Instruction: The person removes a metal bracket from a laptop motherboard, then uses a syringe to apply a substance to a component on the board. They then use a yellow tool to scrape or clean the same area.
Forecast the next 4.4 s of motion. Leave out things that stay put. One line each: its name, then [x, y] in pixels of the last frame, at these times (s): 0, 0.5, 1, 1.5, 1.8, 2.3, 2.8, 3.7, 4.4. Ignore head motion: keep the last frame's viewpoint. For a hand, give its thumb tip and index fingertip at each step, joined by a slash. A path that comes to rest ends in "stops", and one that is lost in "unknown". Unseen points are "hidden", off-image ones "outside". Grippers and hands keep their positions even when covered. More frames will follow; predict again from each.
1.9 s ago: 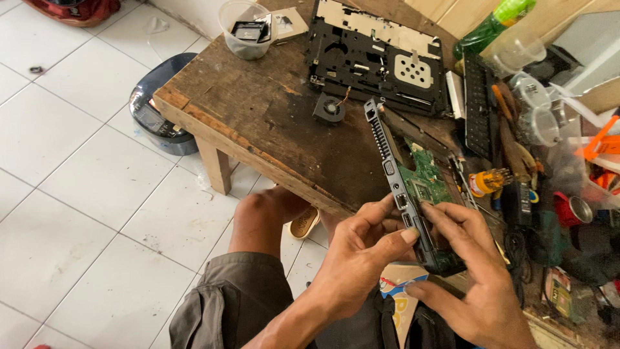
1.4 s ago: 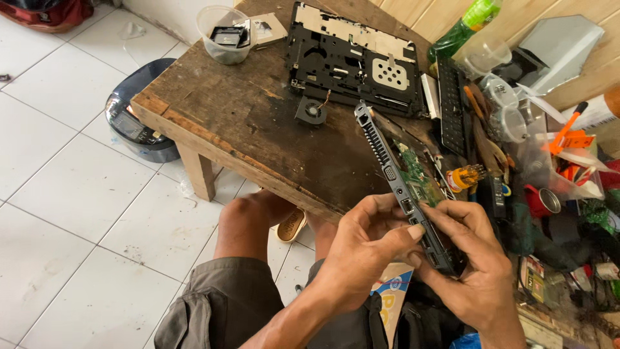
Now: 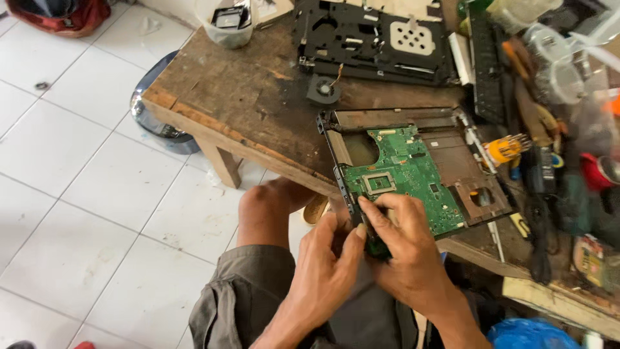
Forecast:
green laptop motherboard: [405, 182] [384, 183] [382, 180] [383, 177] [382, 179] [380, 187] [386, 189] stops
flat black slot filler card: hidden [320, 228] [267, 141] stops
left hand: [360, 229]/[340, 248] [312, 231]/[308, 241] [256, 150]/[254, 166] [292, 210]/[295, 197] [334, 240]/[331, 213] [328, 239]/[325, 214] [326, 237]/[327, 212] [323, 198]/[323, 198] [323, 214]/[321, 201]
right hand: [364, 237]/[362, 198] [338, 243]/[337, 200] [346, 241]/[338, 201] [346, 238]/[340, 205] [342, 235]/[339, 208] [427, 170]/[442, 158] [426, 171]/[431, 172] [330, 168]/[341, 171] [334, 164]/[344, 172]

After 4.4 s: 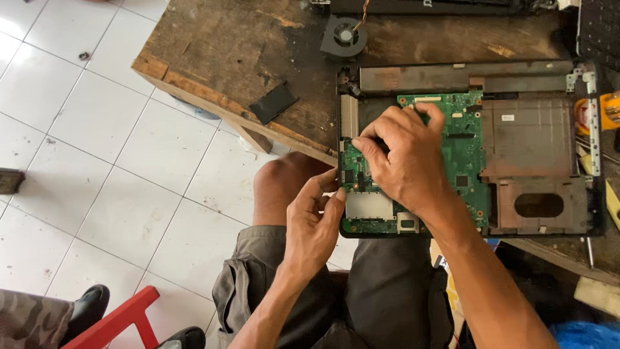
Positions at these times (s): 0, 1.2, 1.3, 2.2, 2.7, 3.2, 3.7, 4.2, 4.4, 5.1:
black laptop bottom case: [469, 151] [504, 144] [537, 138] outside outside outside [618, 230] [609, 219] [600, 213] [517, 183]
green laptop motherboard: [426, 167] [527, 140] [571, 136] hidden hidden outside outside outside outside [570, 217]
left hand: [340, 194]/[339, 177] [472, 259]/[462, 199] [521, 274]/[505, 197] outside outside outside outside/[602, 316] outside/[606, 302] outside/[592, 293] [497, 306]/[451, 248]
right hand: [353, 136]/[366, 145] [549, 247]/[518, 158] [607, 251]/[557, 150] outside outside outside outside outside outside [561, 263]/[534, 206]

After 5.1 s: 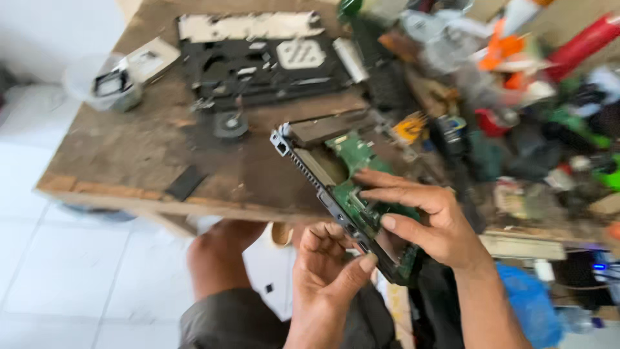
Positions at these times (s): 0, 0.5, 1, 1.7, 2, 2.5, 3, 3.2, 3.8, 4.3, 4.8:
black laptop bottom case: [356, 184] [340, 171] stops
green laptop motherboard: [370, 190] [310, 188] [311, 182] [312, 181] [311, 179] [311, 179] [311, 179] [311, 179] [311, 179] [311, 179] [314, 185]
flat black slot filler card: [185, 182] [185, 182] [185, 175] [201, 181] [228, 189] [293, 213] [284, 210] [234, 186] [85, 82] [85, 87] [85, 87]
left hand: [371, 261]/[337, 238] [269, 232]/[262, 209] [185, 188]/[175, 173] [184, 189]/[191, 192] [210, 202]/[213, 197] [275, 220]/[275, 208] [266, 218]/[266, 211] [222, 193]/[220, 193] [75, 76]/[71, 83] [115, 141]/[112, 129] [263, 245]/[270, 230]
right hand: [381, 217]/[362, 192] [308, 238]/[295, 205] [306, 233]/[298, 204] [306, 232]/[300, 205] [308, 232]/[302, 194] [302, 208]/[300, 202] [291, 211]/[289, 200] [289, 209]/[289, 178] [313, 213]/[307, 200] [317, 221]/[313, 208] [327, 254]/[322, 247]

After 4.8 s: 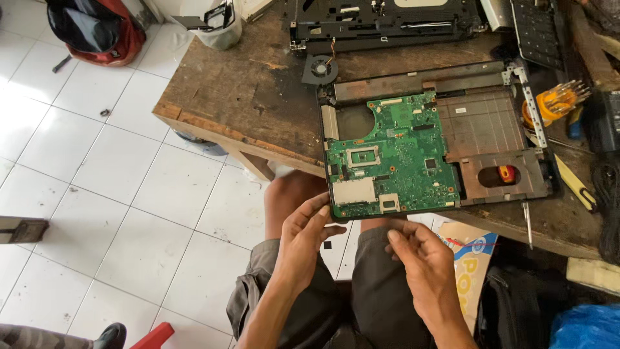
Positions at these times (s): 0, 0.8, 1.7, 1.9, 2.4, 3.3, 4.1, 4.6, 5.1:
black laptop bottom case: [436, 141] [432, 145] [373, 153] [376, 152] [382, 144] [392, 147] [395, 144] [384, 142] [386, 142]
green laptop motherboard: [395, 155] [395, 158] [344, 162] [344, 161] [342, 156] [352, 162] stops
left hand: [326, 207]/[337, 193] [340, 212]/[342, 188] [319, 217]/[281, 181] [317, 215]/[280, 182] [315, 213]/[279, 177] [320, 215]/[323, 198] [319, 213]/[323, 196] [290, 202]/[275, 174] [280, 183]/[283, 174]
right hand: [393, 233]/[389, 225] [433, 232]/[431, 220] [427, 181]/[422, 161] [424, 184]/[420, 167] [399, 168]/[408, 147] [395, 152]/[402, 146] [398, 147]/[404, 137] [395, 147]/[400, 135] [393, 147]/[405, 138]

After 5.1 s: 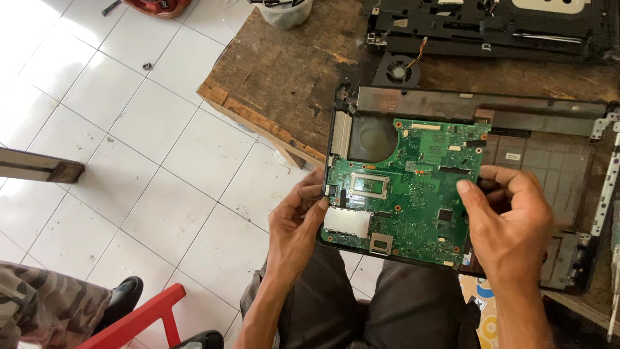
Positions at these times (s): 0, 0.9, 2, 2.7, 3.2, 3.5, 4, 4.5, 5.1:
black laptop bottom case: [469, 186] [467, 186] [470, 192] [492, 228] [500, 283] [500, 300] [505, 304] [500, 300] [489, 286]
green laptop motherboard: [409, 192] [405, 191] [406, 192] [445, 235] [438, 278] [439, 294] [447, 297] [444, 294] [433, 283]
left hand: [324, 201]/[329, 189] [323, 181]/[314, 206] [330, 123]/[336, 117] [344, 175]/[341, 150] [352, 214]/[359, 196] [347, 230]/[356, 214] [349, 236]/[357, 219] [344, 237]/[355, 219] [347, 244]/[347, 204]
right hand: [465, 182]/[482, 174] [354, 170]/[359, 157] [349, 179]/[358, 168] [353, 197]/[366, 177] [357, 241]/[375, 219] [359, 255]/[367, 238] [368, 263]/[369, 248] [369, 261]/[364, 243] [368, 257]/[376, 270]

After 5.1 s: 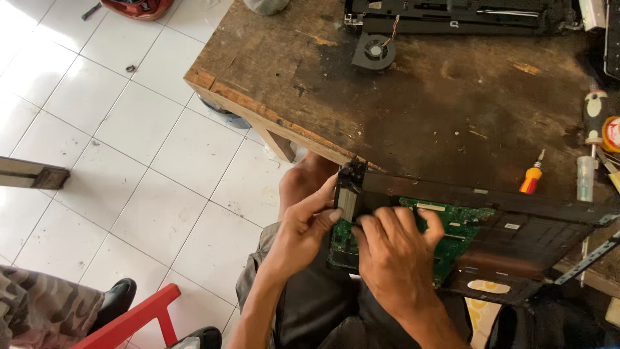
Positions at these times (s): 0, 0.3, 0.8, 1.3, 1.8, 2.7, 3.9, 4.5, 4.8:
black laptop bottom case: [469, 238] [467, 238] [459, 245] [459, 250] [461, 252] [460, 245] [455, 248] [446, 230] [446, 212]
green laptop motherboard: [418, 240] [417, 241] [406, 249] [409, 252] [410, 251] [411, 250] [406, 250] [416, 230] [424, 207]
left hand: [338, 214]/[336, 177] [334, 219]/[341, 200] [334, 216]/[338, 197] [333, 218]/[339, 196] [333, 218]/[342, 202] [339, 224]/[348, 200] [337, 217]/[344, 200] [332, 209]/[343, 189] [327, 195]/[338, 174]
right hand: [357, 223]/[365, 234] [357, 227]/[362, 228] [353, 232]/[362, 230] [354, 234]/[361, 237] [354, 231]/[368, 234] [365, 221]/[375, 224] [359, 223]/[367, 227] [360, 203]/[375, 214] [367, 178]/[380, 187]

